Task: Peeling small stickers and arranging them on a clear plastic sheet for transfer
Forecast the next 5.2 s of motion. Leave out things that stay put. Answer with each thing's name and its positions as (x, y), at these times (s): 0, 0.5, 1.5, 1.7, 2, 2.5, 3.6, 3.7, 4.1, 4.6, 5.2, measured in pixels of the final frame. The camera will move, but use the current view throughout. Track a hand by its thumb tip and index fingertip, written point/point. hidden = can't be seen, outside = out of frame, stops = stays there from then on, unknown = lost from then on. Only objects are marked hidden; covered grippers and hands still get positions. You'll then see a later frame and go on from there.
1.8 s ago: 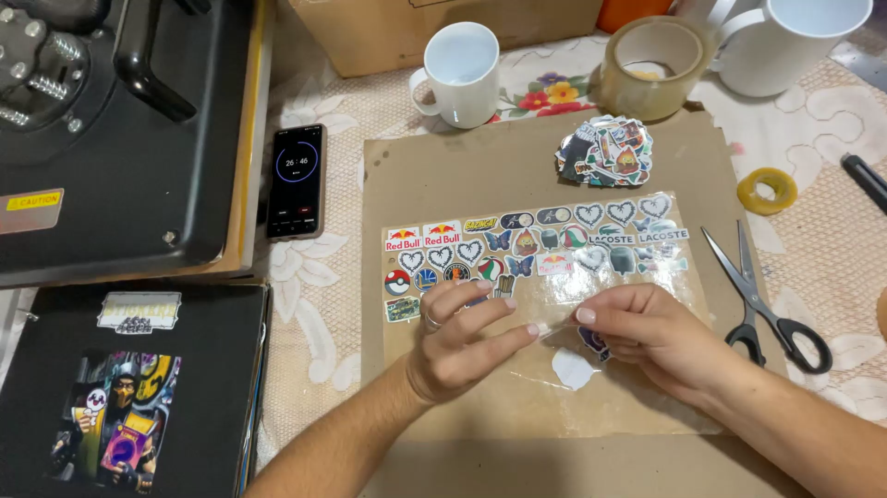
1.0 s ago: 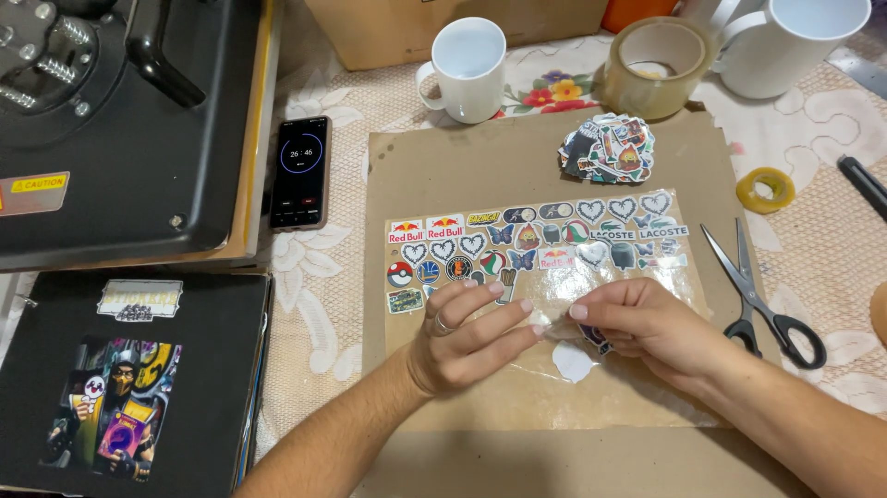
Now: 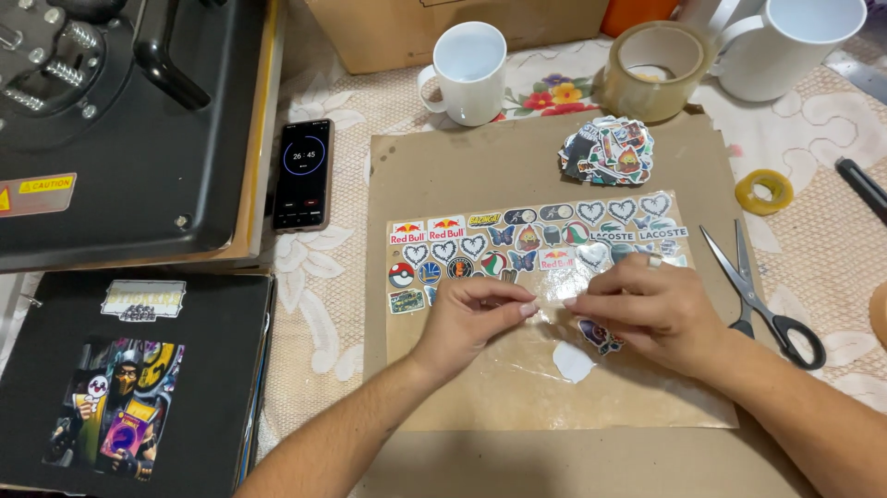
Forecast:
black-handled scissors: (753, 299) (753, 299) (753, 299) (753, 299) (753, 299) (753, 299) (759, 306) (770, 306) (840, 288) (651, 313) (602, 369)
strip of clear tape: (552, 307) (559, 314) (555, 314) (551, 316) (553, 303) (541, 291) (475, 290) (483, 291) (501, 298) (536, 307) (567, 327)
left hand: (532, 310)/(532, 293) (530, 314)/(539, 305) (540, 315)/(542, 309) (537, 306)/(542, 302) (533, 309)/(521, 260) (527, 305)/(533, 284) (449, 296)/(460, 277) (456, 299)/(467, 282) (466, 296)/(493, 287) (517, 310)/(523, 295) (549, 329)/(556, 325)
right hand: (584, 311)/(572, 306) (586, 327)/(582, 316) (579, 313)/(580, 286) (568, 320)/(563, 296) (580, 304)/(575, 293) (691, 306)/(723, 226) (790, 329)/(786, 308) (790, 329)/(800, 317) (835, 359)/(833, 273) (640, 370)/(627, 311) (572, 427)/(579, 376)

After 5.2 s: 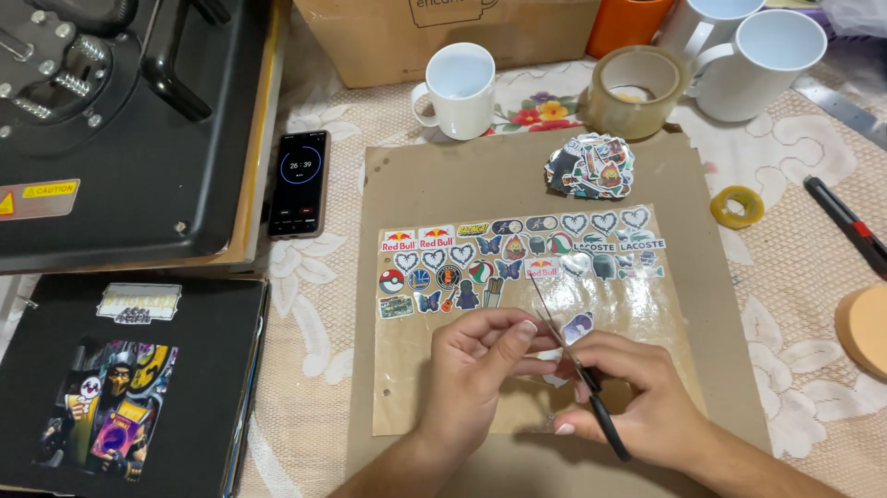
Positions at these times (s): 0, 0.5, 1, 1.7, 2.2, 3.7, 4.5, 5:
black-handled scissors: (575, 365) (580, 362) (571, 332) (737, 280) stops
strip of clear tape: (546, 328) (548, 329) (531, 294) hidden hidden hidden hidden hidden
white milk-carton sticker: (554, 373) (554, 373) (554, 373) (554, 373) (548, 363) (504, 321) (492, 316) (509, 343)
left hand: (528, 329)/(536, 326) (527, 326)/(541, 325) (542, 319)/(535, 310) (504, 321)/(505, 290) (460, 316)/(433, 279) (492, 322)/(441, 258) (477, 315)/(405, 247) (515, 366)/(451, 356)
right hand: (550, 424)/(558, 375) (552, 410)/(558, 372) (574, 347)/(581, 334) (733, 321)/(746, 263) (557, 389)/(544, 342) (519, 322)/(513, 304) (508, 387)/(509, 353) (545, 350)/(533, 347)

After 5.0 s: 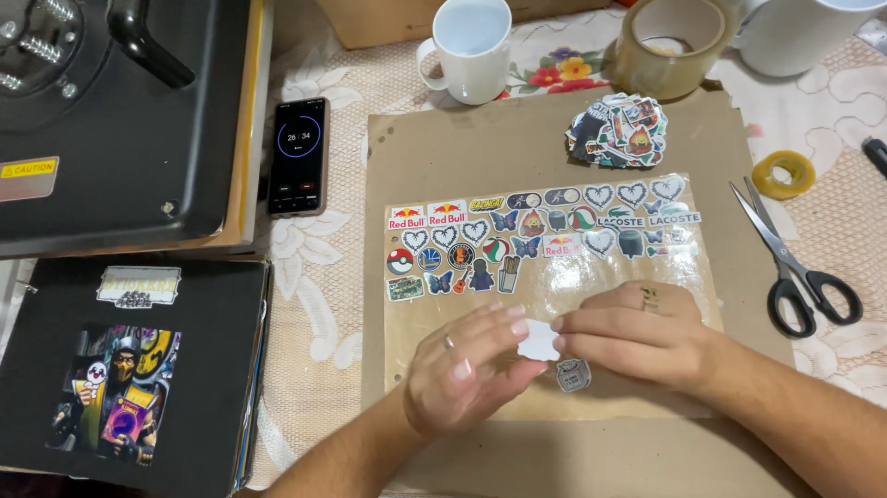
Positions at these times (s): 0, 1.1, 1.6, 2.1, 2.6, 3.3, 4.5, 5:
white milk-carton sticker: (538, 340) (535, 336) (527, 310) (543, 261) (535, 276) stops
left hand: (539, 359)/(472, 357) (530, 369)/(538, 407) (510, 311)/(437, 239) (485, 281)/(446, 216) (510, 304)/(501, 237) (511, 304)/(514, 240) (523, 302)/(523, 282) (519, 300)/(507, 291)
right hand: (574, 343)/(560, 340) (564, 364)/(550, 340) (537, 323)/(543, 324) (558, 262)/(553, 241) (554, 277)/(554, 251) (546, 274)/(557, 246) (536, 298)/(535, 295) (546, 291)/(543, 291)

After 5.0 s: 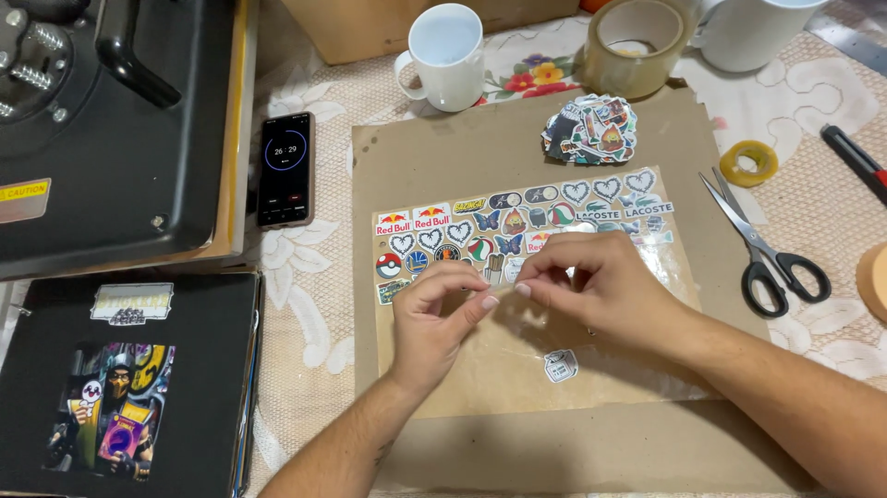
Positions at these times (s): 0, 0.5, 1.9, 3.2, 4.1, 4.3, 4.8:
black-handled scissors: (757, 246) (745, 238) (572, 369) (575, 338) (681, 287) (753, 265) (734, 259)
left hand: (499, 297)/(488, 289) (445, 266)/(446, 254) (504, 316)/(504, 313) (532, 313)/(514, 298) (513, 316)/(482, 279) (509, 321)/(485, 268) (488, 312)/(463, 266)
right hand: (522, 286)/(520, 286) (730, 288)/(740, 251) (554, 451)/(566, 383) (577, 354)/(594, 340) (674, 328)/(693, 270) (761, 311)/(767, 254) (721, 284)/(770, 302)

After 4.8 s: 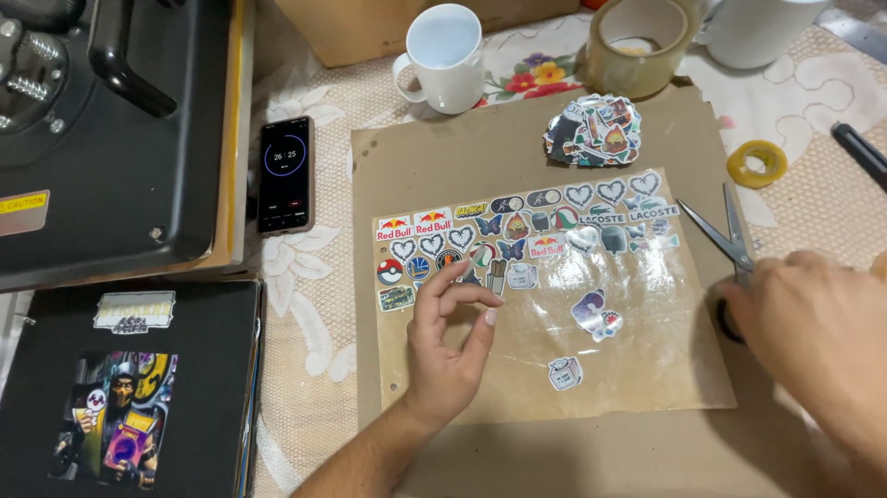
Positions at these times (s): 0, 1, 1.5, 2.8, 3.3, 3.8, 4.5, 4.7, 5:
black-handled scissors: (739, 257) (741, 259) (741, 259) (741, 259) (741, 259) (741, 259) (750, 268) (773, 264) (702, 374)
white milk-carton sticker: (564, 372) (542, 331) (537, 330) (552, 272) stops
left hand: (489, 313)/(464, 267) (517, 351)/(510, 341) (539, 359)/(533, 362) (557, 351)/(498, 262) (570, 361)/(523, 267) (557, 348)/(532, 273) (463, 281)/(470, 270) (474, 289)/(478, 273) (508, 322)/(520, 313)
right hand: (725, 283)/(775, 300) (581, 368)/(560, 345) (572, 383)/(554, 357) (564, 268)/(575, 238) (563, 271)/(579, 243) (555, 269)/(574, 252) (771, 297)/(773, 250) (776, 297)/(789, 264) (659, 436)/(674, 377)

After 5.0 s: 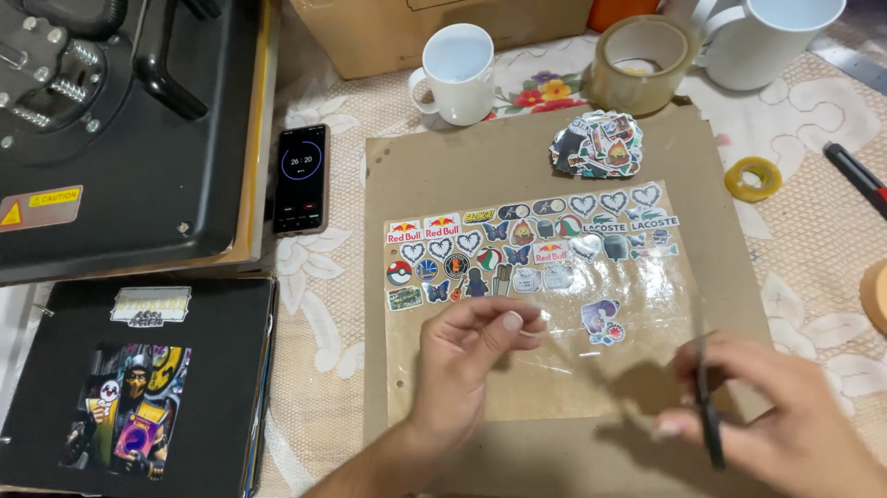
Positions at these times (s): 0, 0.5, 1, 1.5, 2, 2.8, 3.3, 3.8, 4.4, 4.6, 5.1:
black-handled scissors: (703, 373) (626, 398) (638, 391) (624, 350) (672, 320) (769, 272) stops
purple sticker with white backing: (599, 315) (599, 315) (599, 315) (599, 315) (599, 315) (607, 317) (622, 293) (575, 343) (555, 336) (550, 356) (544, 333)
small black sticker: hidden hidden hidden hidden hidden hidden hidden hidden (572, 339) (584, 328) (572, 372)
left hand: (517, 319)/(528, 311) (555, 335)/(560, 328) (562, 333)/(569, 322) (566, 311)/(551, 293) (551, 319)/(532, 282) (499, 312)/(479, 270) (515, 319)/(500, 287) (557, 360)/(519, 281) (542, 342)/(473, 260) (543, 355)/(514, 264) (534, 335)/(463, 246)
right hand: (661, 434)/(676, 378) (591, 438)/(607, 408) (602, 413)/(618, 400) (658, 357)/(635, 341) (693, 347)/(674, 310) (599, 343)/(608, 303) (650, 308)/(640, 303) (614, 387)/(601, 372) (592, 356)/(589, 339) (601, 326)/(597, 331) (574, 364)/(572, 357)

